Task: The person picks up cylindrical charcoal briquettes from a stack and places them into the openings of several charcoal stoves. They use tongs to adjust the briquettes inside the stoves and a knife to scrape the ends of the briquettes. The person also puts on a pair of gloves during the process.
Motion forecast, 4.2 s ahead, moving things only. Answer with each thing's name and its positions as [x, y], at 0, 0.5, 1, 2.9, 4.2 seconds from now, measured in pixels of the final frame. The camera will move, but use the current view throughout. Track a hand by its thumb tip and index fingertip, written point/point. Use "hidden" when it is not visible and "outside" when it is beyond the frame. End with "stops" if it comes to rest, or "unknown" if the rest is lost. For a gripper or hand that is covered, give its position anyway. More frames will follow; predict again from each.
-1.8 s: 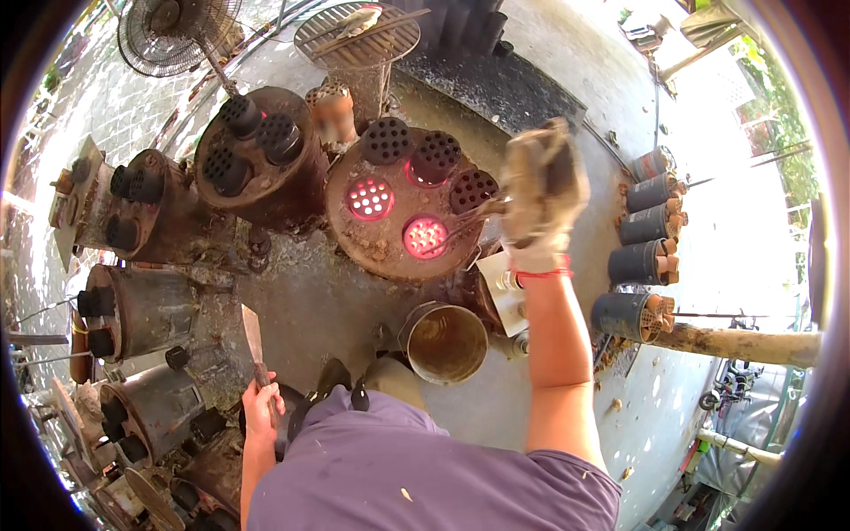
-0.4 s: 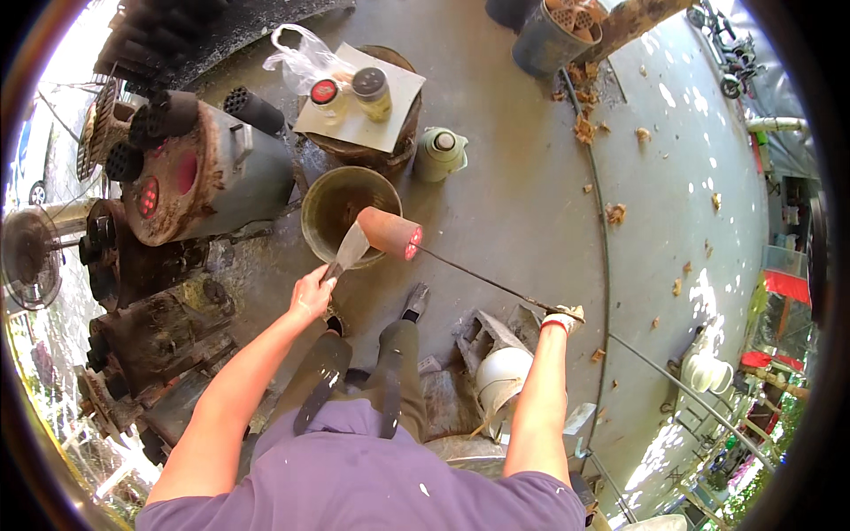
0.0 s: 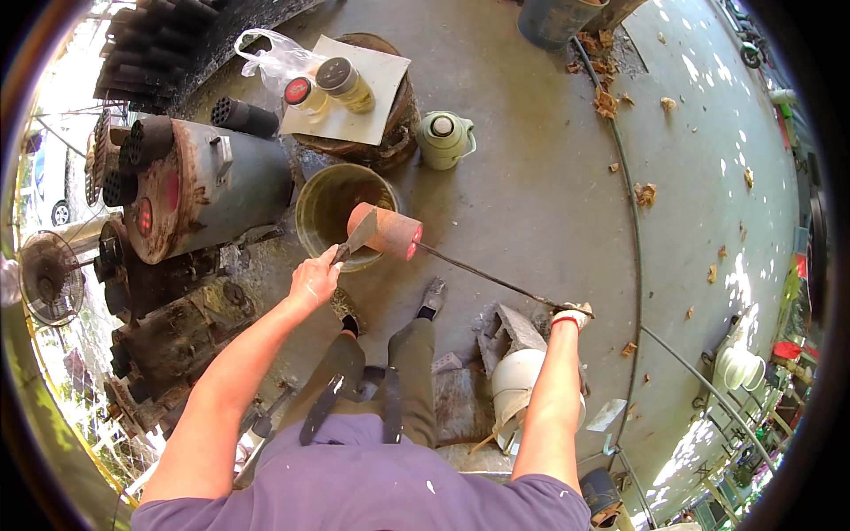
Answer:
long metal tongs: [505, 284] [504, 280] [503, 284] [541, 290] hidden
wide-bladed scraper knife: [356, 238] [361, 224] [353, 231] [346, 238] [330, 247]
glowing briquette with ashy end: [386, 232] [388, 228] [395, 231] [460, 226] hidden
left hand: [337, 265]/[336, 245] [346, 250]/[341, 242] [345, 247]/[345, 257] [336, 255]/[334, 246] [324, 267]/[319, 258]
right hand: [589, 304]/[580, 310] [589, 300]/[583, 305] [584, 311]/[575, 316] [574, 331]/[582, 332] unknown

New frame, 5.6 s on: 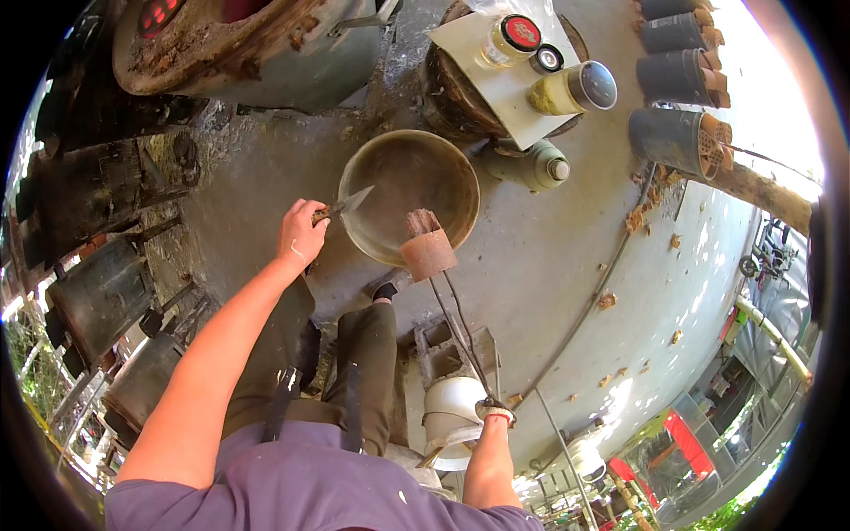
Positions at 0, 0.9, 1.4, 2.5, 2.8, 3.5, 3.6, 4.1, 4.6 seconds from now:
long metal tongs: [469, 348] [443, 345] [466, 329] [489, 310] [485, 311] [481, 326] [481, 324] [510, 315] hidden
wide-bladed scraper knife: [343, 206] [203, 218] [247, 225] [413, 261] [405, 242] [395, 223] [392, 218] [261, 246] [95, 271]
glowing briquette with ashy end: [428, 251] [425, 212] [402, 203] [401, 221] [411, 224] [419, 245] [421, 244] [403, 227] hidden
left hand: [320, 215]/[315, 203] [181, 233]/[176, 218] [215, 240]/[210, 227] [390, 281]/[387, 266] [371, 261]/[368, 248] [373, 244]/[373, 230] [370, 241]/[369, 227] [238, 275]/[229, 262] [92, 307]/[85, 297]
right hand: [481, 391]/[480, 389] [471, 427]/[469, 421] [525, 400]/[517, 401] [554, 354]/[547, 356] [546, 354]/[540, 358] [527, 365]/[525, 368] [524, 367]/[522, 371] [604, 373]/[593, 384] unknown

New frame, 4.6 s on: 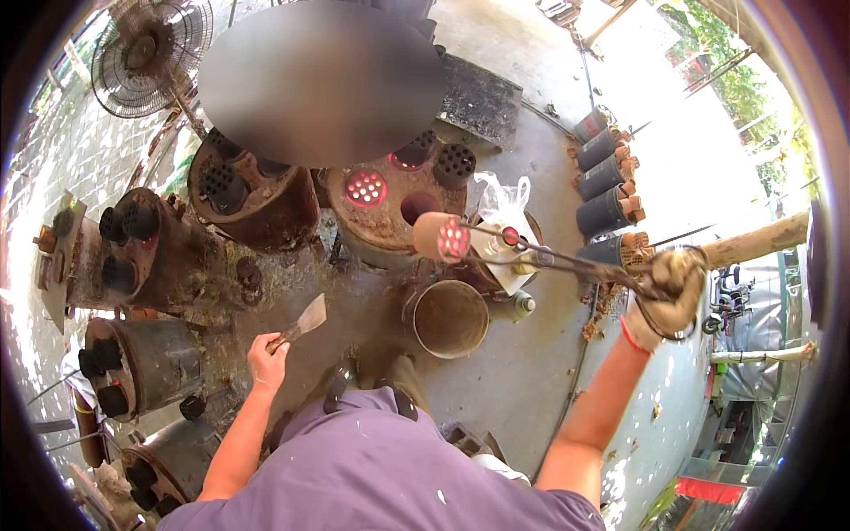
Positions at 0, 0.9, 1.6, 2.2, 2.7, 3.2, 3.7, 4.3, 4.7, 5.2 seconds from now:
long metal tongs: [578, 265] [447, 167] [466, 142] [436, 126] [455, 104] [540, 172] [536, 169] [486, 152] [476, 154] [481, 128]
wide-bladed scraper knife: [303, 324] [280, 275] [260, 263] [245, 276] [254, 284] [271, 263] [270, 270] [285, 280] stops
glowing briquette with ashy end: [441, 238] [426, 190] [402, 195] [402, 195] [402, 195] hidden hidden hidden hidden hidden
glowing honeycomb briquette: [365, 189] [365, 189] [365, 189] [365, 189] [370, 175] [428, 193] [429, 202] [421, 209] [416, 214] [416, 214]
left hand: [284, 346]/[278, 339] [261, 303]/[254, 298] [239, 288]/[234, 283] [229, 301]/[223, 297] [237, 308]/[231, 304] [248, 287]/[242, 281] [246, 291]/[240, 286] [260, 302]/[254, 296] stops
right hand: [698, 264]/[684, 278] [437, 162]/[444, 158] [563, 129]/[562, 98] [494, 82]/[507, 72] [539, 57]/[532, 61] [634, 157]/[643, 147] [597, 154]/[625, 142] [524, 150]/[520, 141] [486, 150]/[502, 146] [561, 122]/[557, 111]

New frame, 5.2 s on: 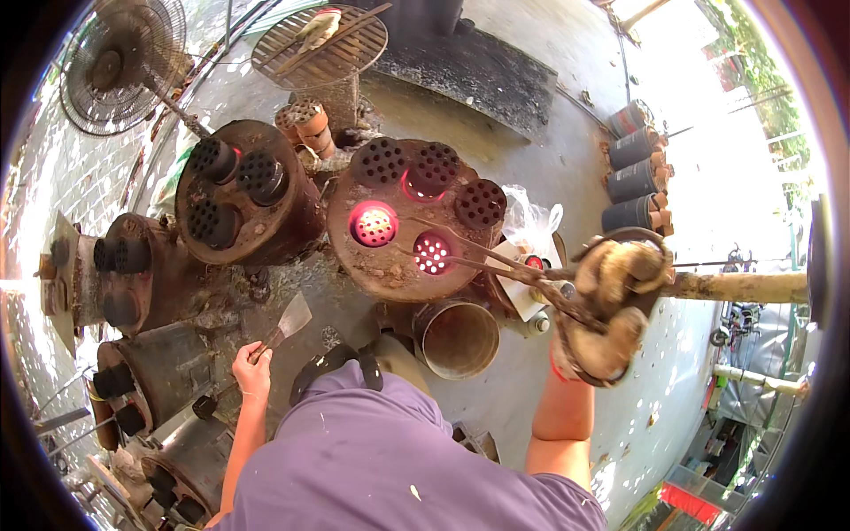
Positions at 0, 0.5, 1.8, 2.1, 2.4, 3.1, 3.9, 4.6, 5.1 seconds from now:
long metal tongs: [525, 273] [415, 238] [621, 380] [577, 419] [553, 361] [527, 286] [389, 201] [371, 203] [594, 338]
wide-bladed scraper knife: [287, 324] [270, 341] [286, 335] [281, 334] [271, 335] [277, 334] [284, 339] [277, 358] [279, 344]
bright glowing pale briquette: [375, 224] [375, 224] [430, 268] [458, 307] [442, 276] [428, 258] [434, 255] stops
spent tan briquette: hidden hidden [373, 231] [373, 231] [373, 231] [373, 231] [373, 231] [376, 229] [407, 260]
left hand: [267, 353]/[261, 346] [254, 370]/[247, 365] [260, 349]/[258, 345] [252, 347]/[250, 343] [245, 351]/[243, 346] [254, 353]/[251, 352] [266, 366]/[262, 365] [261, 383]/[257, 382] [257, 367]/[254, 364]
right hand: [638, 329]/[636, 253] [446, 259]/[469, 204] unknown

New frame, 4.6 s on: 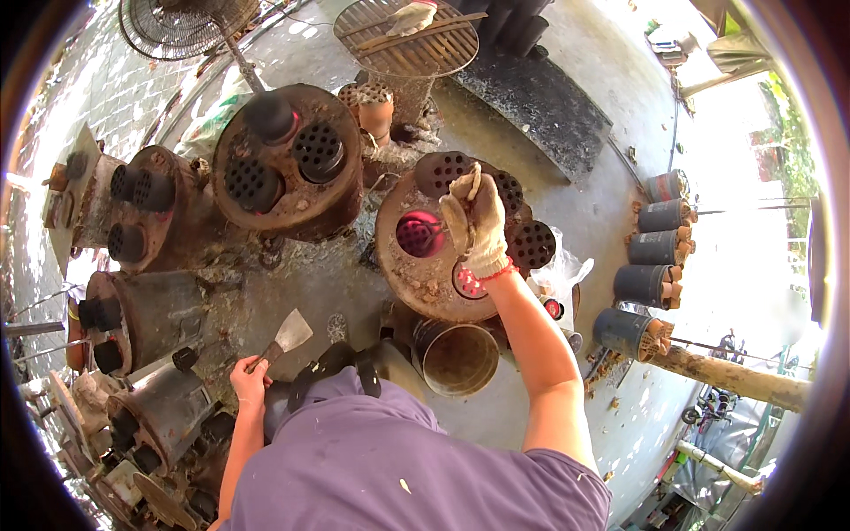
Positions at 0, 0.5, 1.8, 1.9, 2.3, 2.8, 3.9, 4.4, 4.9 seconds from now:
long metal tongs: [449, 223] [629, 407] [583, 407] [580, 392] [588, 353] [556, 299] [650, 348] [661, 297] [668, 238]
wide-bladed scraper knife: [286, 339] [292, 325] [289, 327] [288, 325] [286, 324] [281, 330] [288, 318] [295, 316] [296, 323]
bright glowing pale briquette: [469, 280] [469, 280] [469, 280] [469, 280] [482, 288] [424, 243] [414, 239] stops
spent tan briquette: [418, 235] [457, 273] [450, 350] stops
left hand: [264, 361]/[259, 358] [263, 344]/[260, 339] [260, 341]/[257, 335] [260, 340]/[256, 335] [259, 341]/[256, 336] [257, 350]/[254, 346] [262, 336]/[258, 333] [268, 337]/[264, 333] [269, 342]/[265, 339]
right hand: [447, 197]/[461, 194] [732, 460]/[753, 435] [647, 448]/[669, 402] [653, 407]/[667, 382] [679, 329]/[683, 331] [671, 267]/[665, 258] [732, 433]/[753, 381] [739, 337]/[753, 290] [766, 208]/[755, 207]

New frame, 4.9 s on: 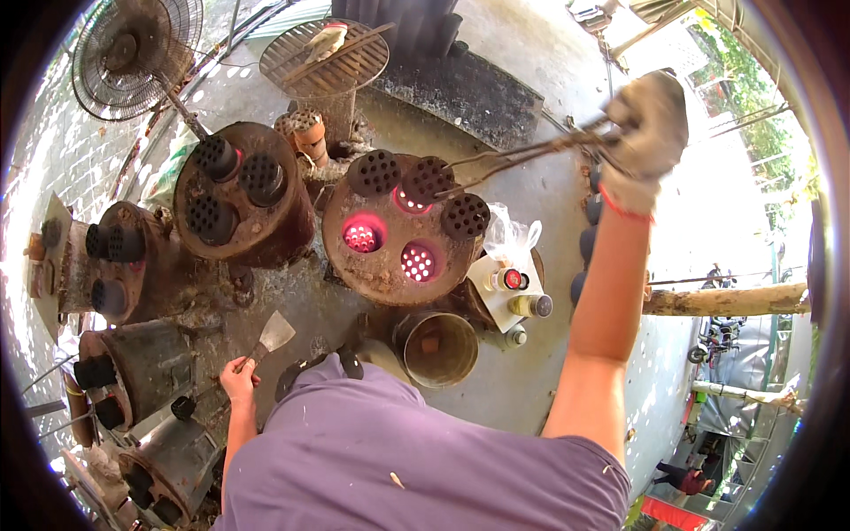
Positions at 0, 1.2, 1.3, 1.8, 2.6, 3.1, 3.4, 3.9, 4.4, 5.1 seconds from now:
long metal tongs: [545, 147] [518, 249] [524, 246] [534, 197] [511, 146] [495, 224] [446, 214] [378, 209] [522, 198] [479, 152]
wide-bladed scraper knife: [271, 339] [269, 338] [268, 339] [272, 335] [266, 353] [262, 350] [258, 353] [258, 356] [270, 344] [279, 337]
black honeycomb briquette: [426, 181] [424, 259] stops
glowing honeycomb briquette: [410, 202] [410, 202] [410, 202] [410, 202] [412, 190] [367, 234] [354, 233] [356, 234] [362, 229] [362, 229]
left hand: [249, 360]/[246, 359] [247, 359]/[243, 357] [246, 360]/[242, 358] [251, 359]/[247, 358] [248, 375]/[244, 374] [245, 372]/[241, 371] [241, 376]/[238, 374] [241, 380]/[238, 379] [251, 367]/[247, 366] [259, 361]/[255, 360]
right hand: [633, 83]/[626, 89] [576, 199]/[575, 196] [588, 194]/[590, 184] [617, 175]/[624, 160] [575, 86]/[577, 89] [626, 163]/[616, 167] [526, 144]/[528, 137] [400, 143]/[408, 148] [634, 188]/[632, 175] [511, 117]/[524, 120]

